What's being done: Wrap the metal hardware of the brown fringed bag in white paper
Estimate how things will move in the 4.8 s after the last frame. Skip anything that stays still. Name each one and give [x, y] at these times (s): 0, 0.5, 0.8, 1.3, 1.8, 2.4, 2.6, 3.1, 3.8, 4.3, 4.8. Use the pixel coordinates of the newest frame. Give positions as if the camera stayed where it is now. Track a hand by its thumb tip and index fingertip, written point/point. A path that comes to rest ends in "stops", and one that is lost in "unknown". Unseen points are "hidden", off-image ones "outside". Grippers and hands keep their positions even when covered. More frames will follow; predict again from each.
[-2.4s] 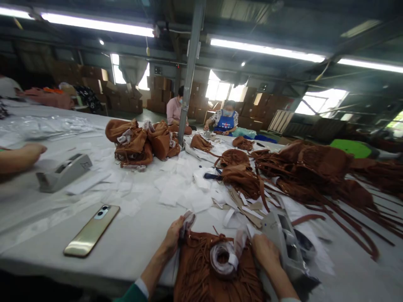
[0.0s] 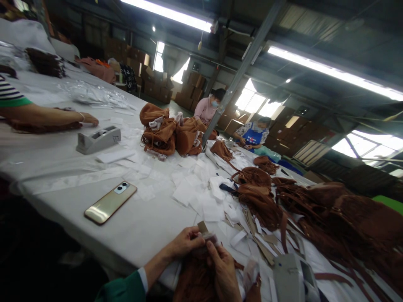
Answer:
brown fringed bag: [203, 279] [203, 282] [201, 282] [200, 282] [198, 281] stops
small brown and white cardboard strip: [204, 230] [204, 231] [205, 236] [207, 238] [203, 230] [195, 237] [199, 241] [195, 234] [202, 231] [201, 237] [195, 234]
left hand: [206, 241]/[210, 237] [206, 236]/[209, 233] [206, 232]/[207, 236] [207, 242]/[208, 247] [202, 234]/[200, 240] [198, 226]/[195, 236] [199, 227]/[203, 237] [198, 224]/[195, 235] [200, 242]/[206, 242] [201, 243]/[199, 245] [198, 231]/[197, 236]
right hand: [209, 242]/[204, 246] [208, 241]/[207, 243] [209, 260]/[211, 244] [210, 235]/[207, 235] [206, 242]/[202, 231] [201, 243]/[196, 231] [202, 244]/[196, 228] [200, 239]/[194, 231] [204, 235]/[205, 220] [206, 235]/[201, 238] [202, 243]/[195, 236]

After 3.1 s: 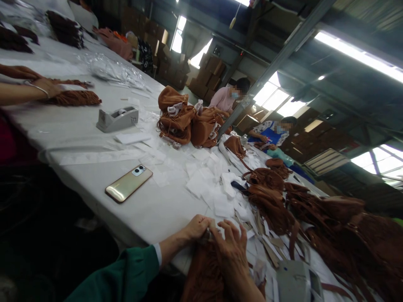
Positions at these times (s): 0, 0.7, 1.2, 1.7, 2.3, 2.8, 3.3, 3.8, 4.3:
brown fringed bag: [208, 275] [211, 274] [210, 276] [211, 276] [220, 281] outside outside outside outside
small brown and white cardboard strip: [210, 229] [217, 228] [216, 233] [211, 229] [217, 229] [216, 232] [214, 232] [214, 232] [220, 232]
left hand: [213, 219]/[209, 229] [216, 238]/[221, 239] [215, 238]/[213, 239] [215, 227]/[212, 231] [216, 229]/[215, 232] [219, 235]/[215, 233] [215, 232]/[212, 233] [215, 233]/[212, 232] [221, 233]/[215, 235]
right hand: [215, 235]/[209, 225] [220, 232]/[221, 217] [223, 233]/[217, 234] [218, 240]/[213, 232] [254, 259]/[255, 244] outside unknown

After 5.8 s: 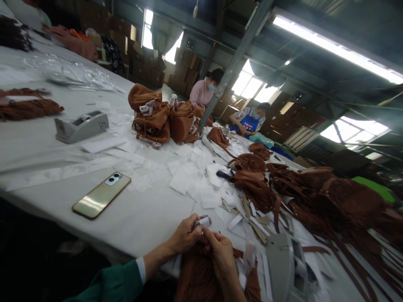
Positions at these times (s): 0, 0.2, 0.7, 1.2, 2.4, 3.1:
small brown and white cardboard strip: [204, 221] [203, 219] [201, 216] [201, 215] [194, 219] [194, 217]
piece of clear tape: [205, 229] [204, 228] [201, 221] [201, 217] hidden hidden
left hand: [199, 227]/[200, 227] [200, 224]/[199, 226] [198, 215]/[200, 221] [199, 220]/[196, 223] [193, 212]/[197, 211] [194, 213]/[200, 212]
right hand: [204, 228]/[203, 237] [204, 227]/[201, 233] [203, 221]/[202, 226] [202, 217]/[200, 215] [191, 220]/[192, 218] [191, 224]/[202, 211]

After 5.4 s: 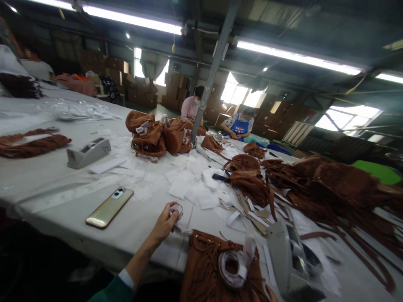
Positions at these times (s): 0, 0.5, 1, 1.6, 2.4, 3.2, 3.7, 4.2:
brown fringed bag: [220, 270] [217, 296] [200, 262] [207, 261] [210, 258] [200, 263] [206, 250] [212, 238]
white paper sheet: hidden hidden hidden hidden [253, 231] [219, 236] [201, 233] [203, 240]
left hand: [180, 210]/[178, 204] [176, 224]/[168, 216] [185, 214]/[178, 202] [207, 230]/[204, 220] [205, 220]/[202, 219] [206, 214]/[207, 215] unknown

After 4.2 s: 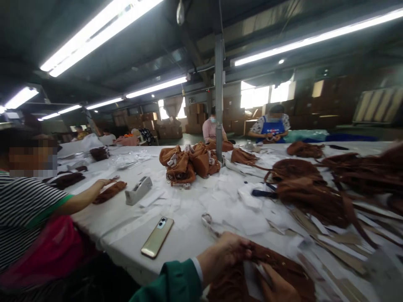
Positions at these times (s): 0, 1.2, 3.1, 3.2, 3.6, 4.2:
brown fringed bag: [261, 275] outside hidden hidden outside outside
white paper sheet: [252, 279] [259, 291] [268, 301] outside [259, 248] [257, 254]
left hand: [247, 243]/[248, 238] [250, 286]/[244, 269] unknown
right hand: [258, 271]/[252, 262] [256, 266]/[251, 279] [271, 297]/[261, 295] [286, 286]/[277, 290] [261, 246]/[256, 246] [257, 249]/[256, 249]

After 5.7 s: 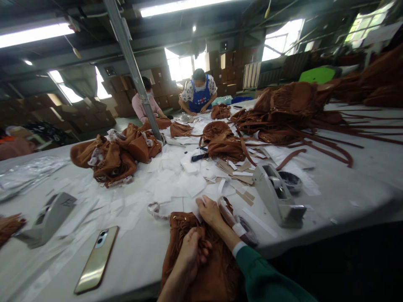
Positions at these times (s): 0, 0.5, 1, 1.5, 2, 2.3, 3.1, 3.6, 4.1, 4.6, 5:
brown fringed bag: [203, 262] [199, 258] [201, 257] [202, 250] [199, 260] [204, 256] [206, 263] stops
white paper sheet: [198, 202] [191, 203] [202, 201] [218, 240] [204, 243] [194, 233] [202, 232] [203, 230] [202, 233] [202, 240] [202, 241]
left hand: [203, 228]/[202, 232] [203, 227]/[203, 237] [198, 231]/[204, 239] [189, 216]/[194, 221] [189, 217]/[195, 227] [202, 230]/[204, 250] [201, 229]/[207, 230] [205, 229]/[205, 228] [202, 232]/[205, 226] [201, 232]/[205, 231] [200, 234]/[204, 233]
right hand: [198, 198]/[198, 204] [189, 202]/[190, 206] [201, 191]/[198, 198] [226, 229]/[219, 229] [205, 226]/[209, 238] [200, 219]/[197, 230] [199, 232]/[198, 233] [204, 234]/[204, 227] [209, 236]/[207, 230] [207, 241]/[200, 241] [204, 236]/[205, 235]

